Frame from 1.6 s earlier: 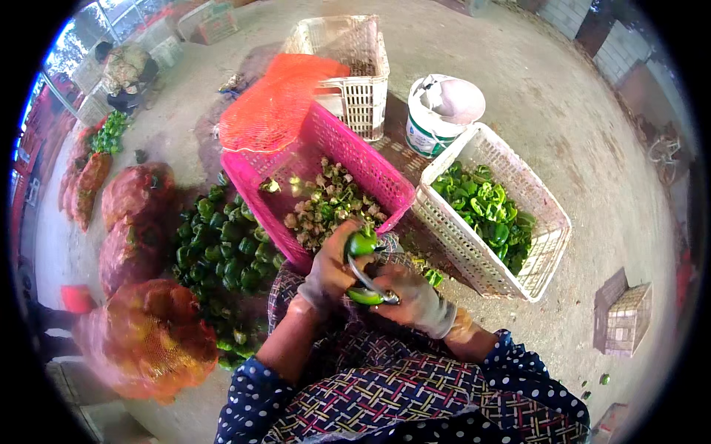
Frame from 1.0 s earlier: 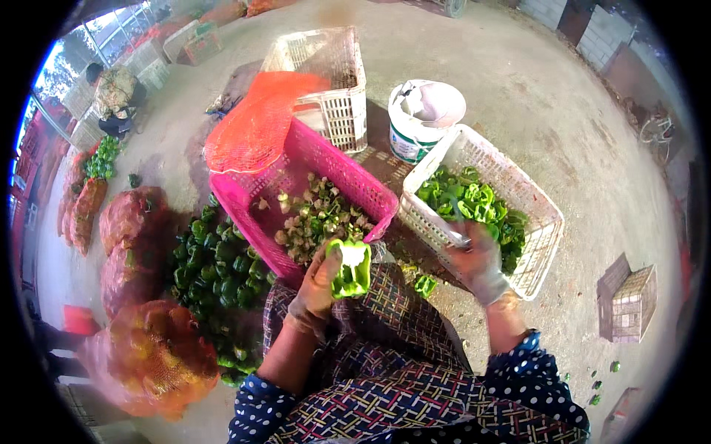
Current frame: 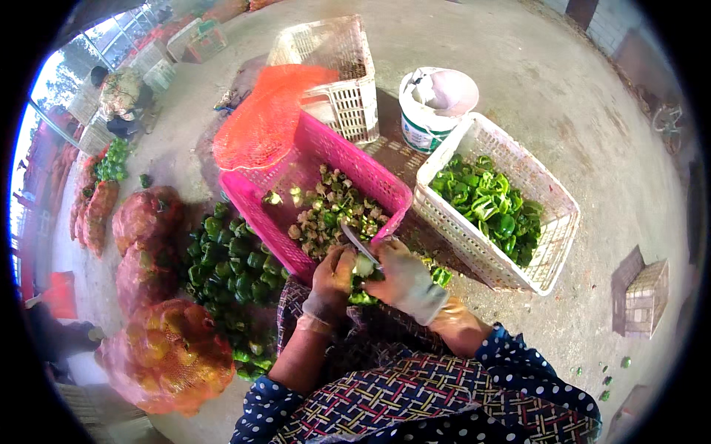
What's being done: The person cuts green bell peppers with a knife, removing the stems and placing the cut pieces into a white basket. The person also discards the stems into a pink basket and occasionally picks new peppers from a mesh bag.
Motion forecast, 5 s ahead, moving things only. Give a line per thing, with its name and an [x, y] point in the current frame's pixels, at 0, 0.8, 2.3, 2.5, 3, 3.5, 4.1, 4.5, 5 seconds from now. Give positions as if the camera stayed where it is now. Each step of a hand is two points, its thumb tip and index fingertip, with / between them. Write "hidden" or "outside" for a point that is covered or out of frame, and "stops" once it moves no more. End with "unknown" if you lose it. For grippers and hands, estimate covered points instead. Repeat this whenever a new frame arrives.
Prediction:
curved knife with wooden handle: [367, 253] [377, 236] [360, 240] [366, 222] [357, 205] [348, 189] [358, 192] [276, 220] [323, 247]
green bell pepper: [362, 282] [369, 288] [354, 300] [353, 298] hidden hidden hidden hidden hidden
green bell pepper: hidden hidden hidden hidden hidden hidden [282, 265] [287, 257] [309, 271]
left hand: [350, 255]/[353, 247] [364, 259]/[365, 250] [346, 264]/[348, 252] [341, 266]/[345, 256] [477, 166]/[458, 140] [282, 310]/[273, 300] [290, 271]/[284, 268] [277, 271]/[276, 255] [302, 266]/[303, 247]
right hand: [368, 278]/[374, 256] [372, 269]/[361, 251] [362, 261]/[367, 237] [363, 240]/[371, 227] [405, 228]/[399, 225] [347, 205]/[347, 200] [361, 214]/[365, 211] [282, 237]/[280, 236] [326, 268]/[319, 241]

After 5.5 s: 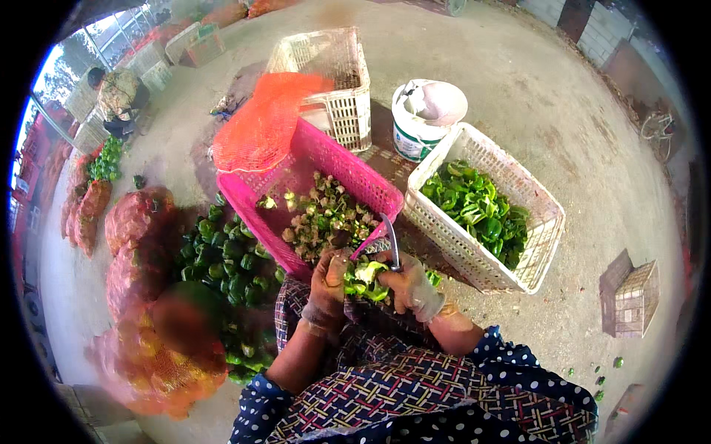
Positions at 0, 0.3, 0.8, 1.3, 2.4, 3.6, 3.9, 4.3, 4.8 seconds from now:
curved knife with wooden handle: [394, 251] [409, 238] [424, 231] [393, 249] [467, 225] [425, 278] [420, 285] [428, 272] [423, 239]
green bell pepper: [366, 280] [371, 272] [402, 258] [370, 279] [434, 251] hidden hidden hidden hidden
left hand: [342, 259]/[345, 249] [371, 276]/[364, 246] [400, 266]/[393, 237] [372, 272]/[371, 261] [356, 225]/[355, 218] [247, 309]/[244, 301] [260, 304]/[257, 299] [271, 288]/[268, 286] [276, 301]/[273, 300]
right hand: [382, 272]/[378, 259] [395, 262]/[388, 251] [405, 255]/[404, 234] [384, 269]/[380, 252] [447, 247]/[443, 235] [424, 265]/[426, 263] [424, 292]/[428, 281] [429, 279]/[429, 275] [495, 231]/[503, 217]

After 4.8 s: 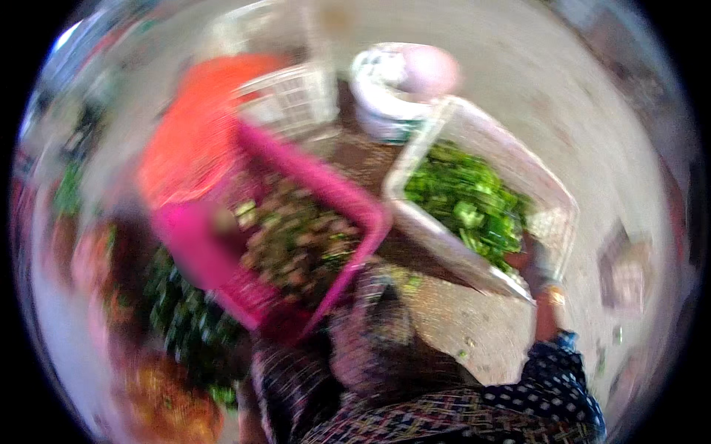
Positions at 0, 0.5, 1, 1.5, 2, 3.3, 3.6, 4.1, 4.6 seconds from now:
curved knife with wooden handle: [410, 263] [394, 218] [395, 230] [275, 260] [348, 298] [352, 287] [340, 245] [511, 250] [400, 218]
green bell pepper: hidden [248, 288] [233, 286] [274, 316] [342, 348] [349, 356] [335, 360] [469, 257] hidden
pale pepper core with stem: hidden hidden hidden hidden hidden [331, 334] [300, 279] hidden hidden
left hand: [250, 350]/[246, 347] [250, 304]/[243, 300] [244, 290]/[241, 286] [287, 344]/[273, 319] [315, 328]/[324, 315] [305, 339]/[310, 318] [308, 353]/[306, 326] [217, 328]/[222, 298] [286, 371]/[280, 366]
right hand: [499, 246]/[508, 224] [406, 258]/[403, 252] [396, 266]/[396, 257] [280, 308]/[276, 282] [346, 332]/[339, 311] [333, 321]/[336, 296] [330, 288]/[334, 265] [483, 267]/[479, 255] [406, 252]/[389, 244]

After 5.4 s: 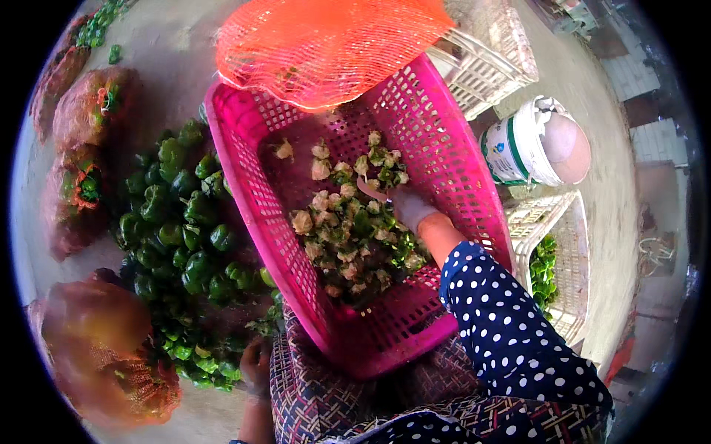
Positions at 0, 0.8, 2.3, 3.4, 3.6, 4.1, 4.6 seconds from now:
curved knife with wooden handle: [377, 194] [394, 183] [513, 295] [438, 426] [523, 439] [495, 408] outside
green bell pepper: hidden hidden [268, 261] outside outside [455, 424] [438, 377]
left hand: [264, 346]/[265, 340] [260, 358]/[261, 356] [285, 266]/[264, 252] outside outside/[465, 433] [463, 401]/[459, 380] [395, 355]/[390, 318]
right hand: [396, 209]/[390, 199] [383, 187]/[386, 189] [499, 331]/[503, 308] outside outside [479, 428]/[493, 405] [428, 438]/[443, 425]

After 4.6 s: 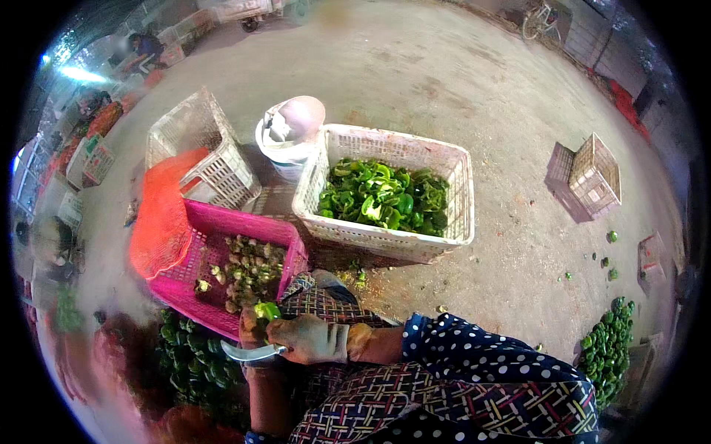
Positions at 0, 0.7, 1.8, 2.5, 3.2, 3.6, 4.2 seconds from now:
curved knife with wooden handle: [262, 353] [283, 287] [311, 261] [299, 268] [280, 254] [271, 248] [246, 256]
green bell pepper: [267, 313] [289, 321] [296, 306] [298, 310] [324, 183] hidden hidden
left hand: [234, 316]/[235, 306] [276, 302]/[270, 293] [281, 293]/[275, 288] [296, 310]/[282, 292] [323, 178]/[318, 168] [227, 307]/[214, 293] [305, 394]/[297, 392]
right hand: [282, 349]/[276, 334] [286, 310]/[284, 293] [317, 275]/[312, 249] [294, 293]/[288, 290] [310, 260]/[308, 254] [277, 262]/[274, 245] [255, 271]/[258, 267]

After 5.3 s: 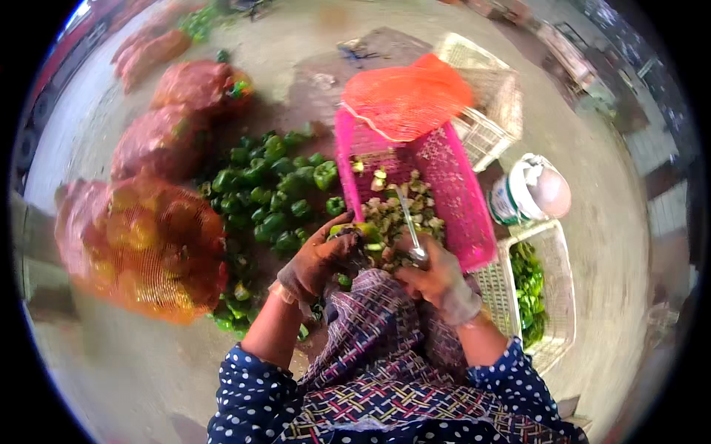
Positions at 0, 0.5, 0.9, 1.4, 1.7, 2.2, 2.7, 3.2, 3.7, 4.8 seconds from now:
curved knife with wooden handle: [414, 242] [502, 281] [516, 278] [513, 266] [502, 256] [458, 221] [453, 219] [449, 245] [425, 237] [459, 249]
blemished green bell pepper: [357, 238] [461, 298] [482, 281] [476, 264] [458, 255] [427, 233] [423, 226] [442, 217] [436, 215] [457, 231]
left hand: [351, 240]/[361, 226] [448, 275]/[449, 256] [487, 298]/[483, 258] [469, 280]/[475, 241] [456, 254]/[454, 228] [412, 206]/[421, 208] [404, 207]/[414, 210] [429, 208]/[435, 204] [437, 214]/[433, 199] [457, 210]/[461, 214]
right hand: [407, 271]/[411, 243] [478, 309]/[478, 283] [503, 287]/[491, 277] [492, 279]/[489, 266] [479, 269]/[481, 261] [444, 244]/[460, 222] [440, 235]/[451, 226] [447, 266]/[440, 258] [420, 250]/[419, 241] [458, 269]/[461, 257]

